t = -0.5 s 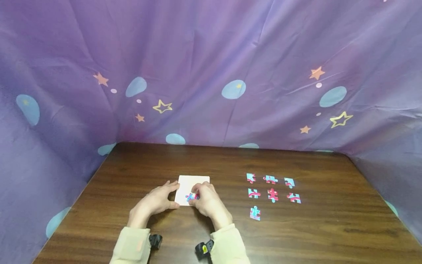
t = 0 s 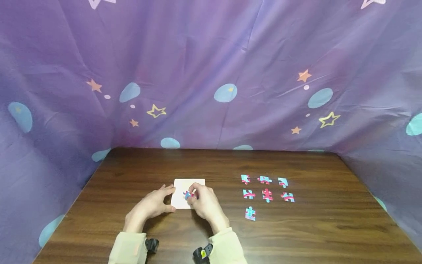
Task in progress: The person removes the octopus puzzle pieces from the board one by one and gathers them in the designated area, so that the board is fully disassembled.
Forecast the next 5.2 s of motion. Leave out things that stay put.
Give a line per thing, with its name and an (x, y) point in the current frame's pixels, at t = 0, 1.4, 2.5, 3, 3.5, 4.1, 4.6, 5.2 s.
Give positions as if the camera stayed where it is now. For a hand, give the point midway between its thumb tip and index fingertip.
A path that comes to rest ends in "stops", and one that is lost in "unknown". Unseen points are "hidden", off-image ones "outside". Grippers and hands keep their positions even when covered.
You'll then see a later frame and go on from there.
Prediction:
blue and pink puzzle edge piece: (189, 195) (232, 175) (267, 204) (270, 213) stops
right hand: (196, 196) (242, 175) (274, 201) (278, 209) (278, 208) (254, 191) (226, 177) (211, 185)

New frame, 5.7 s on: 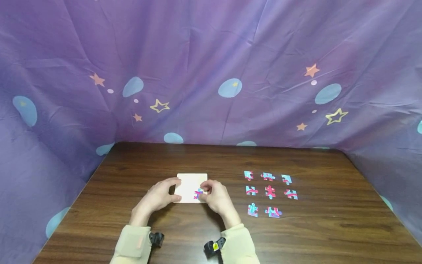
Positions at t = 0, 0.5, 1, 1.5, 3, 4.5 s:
purple and blue puzzle corner piece: (198, 194) (198, 194) (199, 193) (198, 194) (210, 174) (293, 202)
right hand: (207, 191) (205, 192) (203, 193) (202, 193) (218, 170) (299, 195)

